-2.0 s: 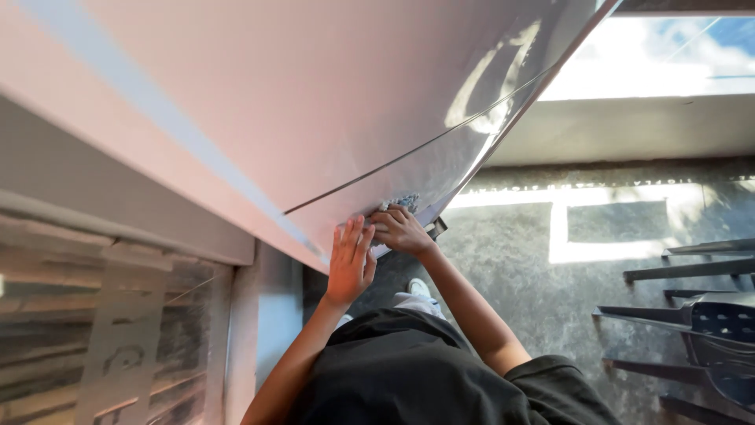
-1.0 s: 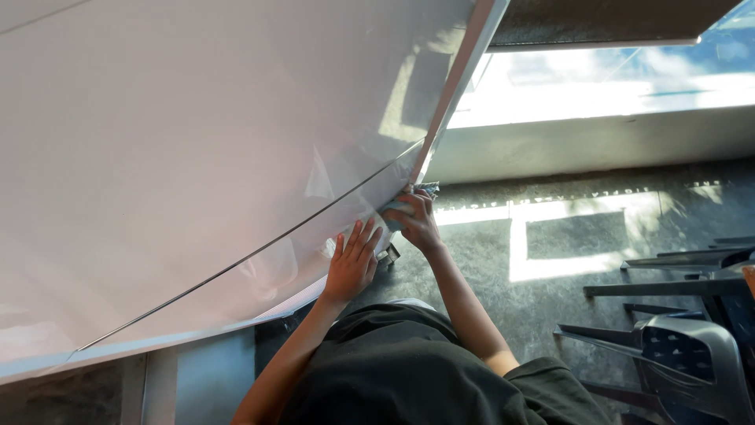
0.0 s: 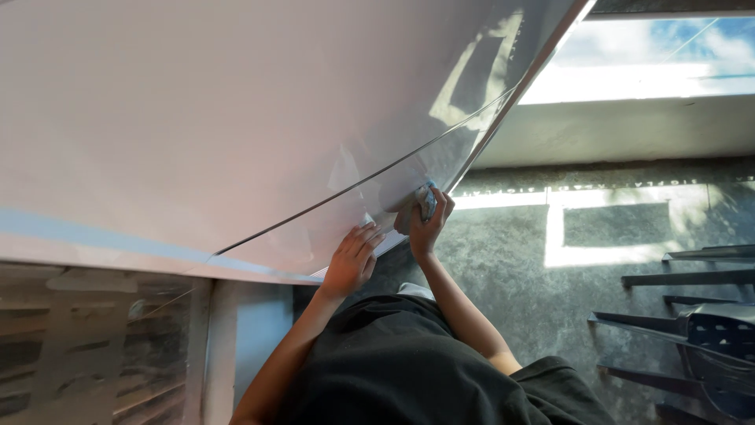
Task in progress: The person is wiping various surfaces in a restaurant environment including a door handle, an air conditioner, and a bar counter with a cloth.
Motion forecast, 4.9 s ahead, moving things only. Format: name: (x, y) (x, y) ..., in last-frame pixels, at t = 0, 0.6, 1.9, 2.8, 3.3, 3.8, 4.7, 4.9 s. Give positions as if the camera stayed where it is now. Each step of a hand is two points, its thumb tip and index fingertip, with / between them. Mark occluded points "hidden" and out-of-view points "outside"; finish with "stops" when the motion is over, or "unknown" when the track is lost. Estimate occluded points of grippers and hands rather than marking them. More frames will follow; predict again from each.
striped blue and grey cleaning cloth: (420, 203) (332, 259) (347, 247) (503, 160) (485, 165) (436, 202) (311, 270) (286, 281)
left hand: (373, 247)/(388, 232) (274, 317)/(285, 306) (308, 277)/(319, 265) (446, 213)/(460, 203) (450, 208)/(462, 195) (408, 231)/(418, 221) (272, 320)/(280, 311) (253, 332)/(260, 320)
right hand: (417, 204)/(431, 187) (328, 256)/(340, 241) (315, 271)/(323, 272) (477, 176)/(468, 177) (478, 172)/(493, 155) (427, 210)/(444, 191) (303, 275)/(307, 263) (277, 289)/(275, 280)

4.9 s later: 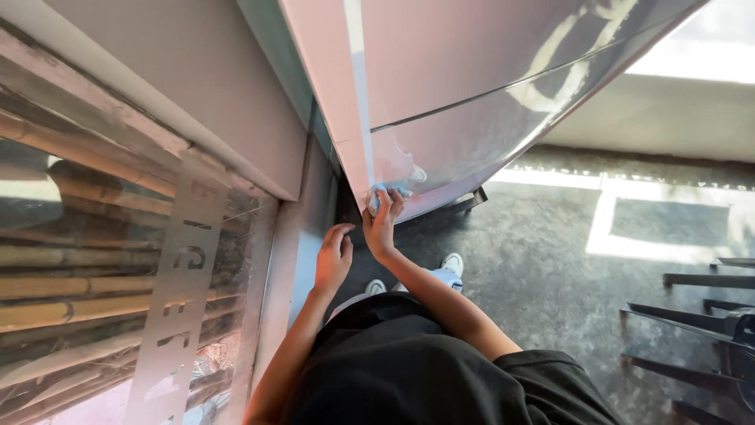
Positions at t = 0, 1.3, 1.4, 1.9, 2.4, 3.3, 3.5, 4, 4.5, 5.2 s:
striped blue and grey cleaning cloth: (381, 196) (592, 143) (598, 147) (611, 171) (649, 235) outside outside outside (706, 99) (670, 11)
left hand: (346, 238)/(354, 228) (542, 172)/(536, 155) (551, 172)/(544, 154) (590, 180)/(587, 158) (615, 221)/(603, 233) (751, 302)/(742, 293) outside outside (703, 53)/(674, 61) (638, 38)/(610, 39)
right hand: (369, 204)/(374, 191) (590, 149)/(608, 119) (596, 153)/(617, 125) (626, 160)/(632, 147) (676, 232)/(678, 228) outside outside outside (709, 88)/(705, 91) (675, 3)/(661, 2)

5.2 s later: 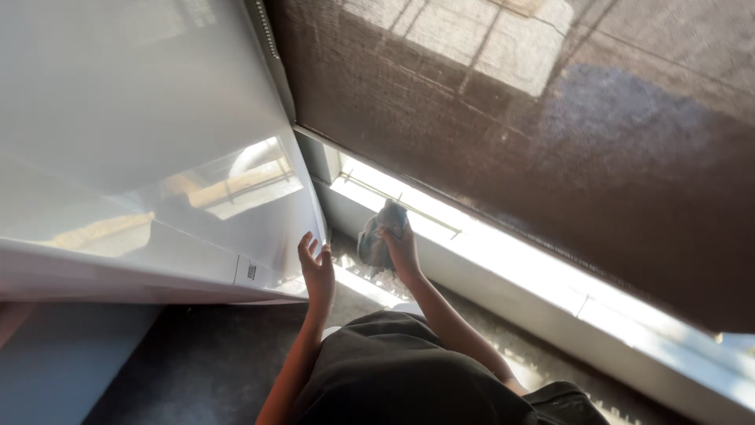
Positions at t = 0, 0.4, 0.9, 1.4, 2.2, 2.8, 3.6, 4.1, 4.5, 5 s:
striped blue and grey cleaning cloth: (383, 230) (350, 219) (276, 272) (289, 215) (299, 111) (283, 199) (293, 179) (308, 143) (308, 213) (314, 202)
left hand: (326, 248)/(308, 235) (309, 281)/(292, 268) (271, 325)/(235, 324) (320, 262)/(308, 257) (304, 221)/(286, 205) (293, 267)/(267, 275) (313, 219)/(310, 193) (318, 230)/(308, 199) (319, 252)/(314, 227) (333, 277)/(318, 245)
right hand: (377, 227)/(389, 217) (344, 215)/(356, 198) (281, 303)/(275, 250) (287, 241)/(281, 208) (288, 116)/(297, 99) (273, 224)/(270, 181) (305, 187)/(294, 158) (299, 148)/(304, 131) (293, 208)/(298, 208) (299, 177)/(307, 189)

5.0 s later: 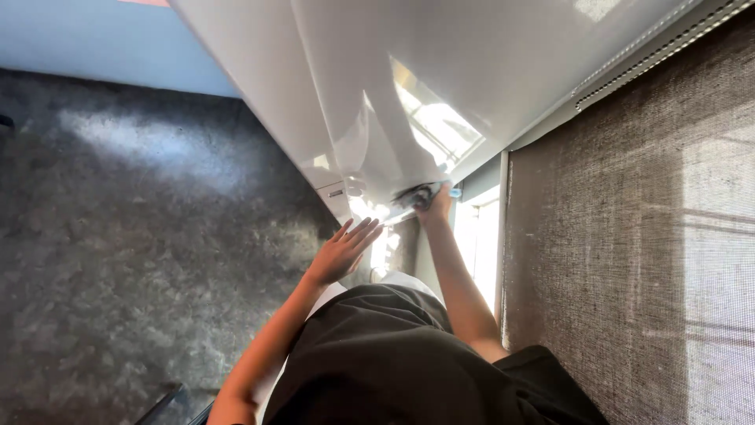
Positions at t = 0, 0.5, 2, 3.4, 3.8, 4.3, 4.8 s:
striped blue and grey cleaning cloth: (429, 196) (440, 189) (274, 232) (437, 233) (395, 240) (248, 288) (214, 285)
left hand: (358, 252)/(381, 228) (368, 249)/(382, 222) (236, 294)/(225, 274) (429, 258)/(435, 246) (377, 226)/(383, 223) (209, 293)/(226, 280) (186, 316)/(183, 313)
right hand: (448, 171)/(440, 183) (464, 170)/(464, 183) (265, 225)/(258, 237) (442, 234)/(432, 239) (406, 226)/(400, 238) (252, 263)/(267, 247) (208, 263)/(219, 261)

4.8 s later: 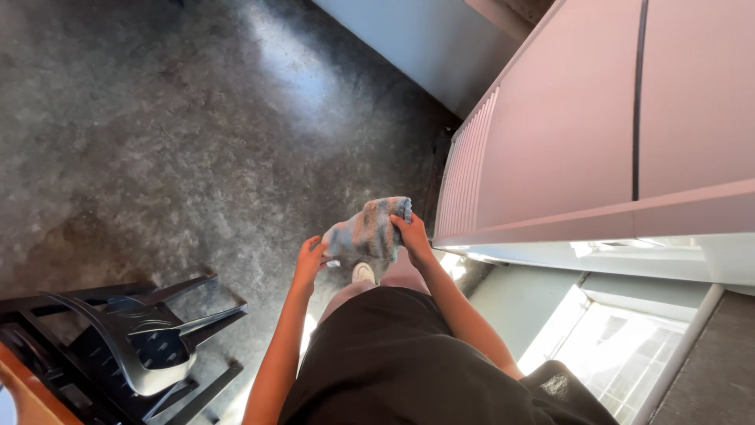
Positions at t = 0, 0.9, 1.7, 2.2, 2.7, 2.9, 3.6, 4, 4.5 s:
striped blue and grey cleaning cloth: (367, 233) (403, 118) (363, 41) (403, 19) (505, 19) (532, 26) (513, 23) (477, 8) outside
left hand: (325, 242)/(316, 236) (388, 107)/(382, 100) (350, 23)/(359, 18) (384, 2)/(388, 3) outside outside/(427, 0) outside outside outside
right hand: (387, 215)/(391, 217) (406, 119)/(411, 117) (365, 24)/(367, 37) (411, 5)/(416, 21) (506, 12)/(514, 24) (535, 21)/(542, 28) (504, 18)/(512, 23) (462, 6)/(472, 2) outside

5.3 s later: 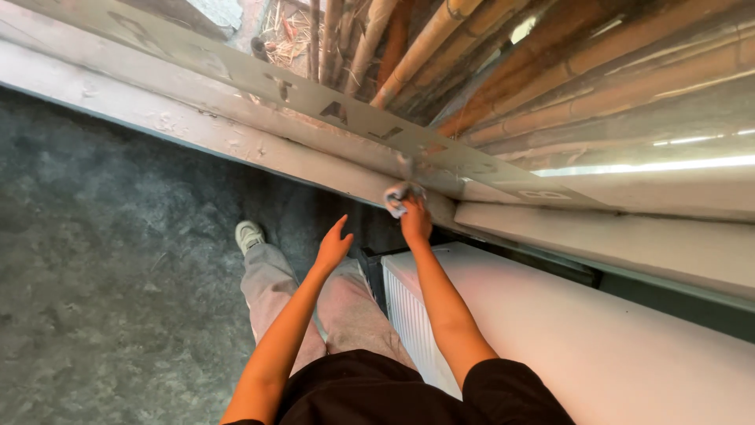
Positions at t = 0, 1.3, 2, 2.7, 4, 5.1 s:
striped blue and grey cleaning cloth: (400, 198) (14, 395) outside outside outside outside
left hand: (352, 237)/(346, 215) (10, 405)/(1, 398) outside outside outside outside
right hand: (405, 213)/(400, 203) (3, 402)/outside outside outside outside outside

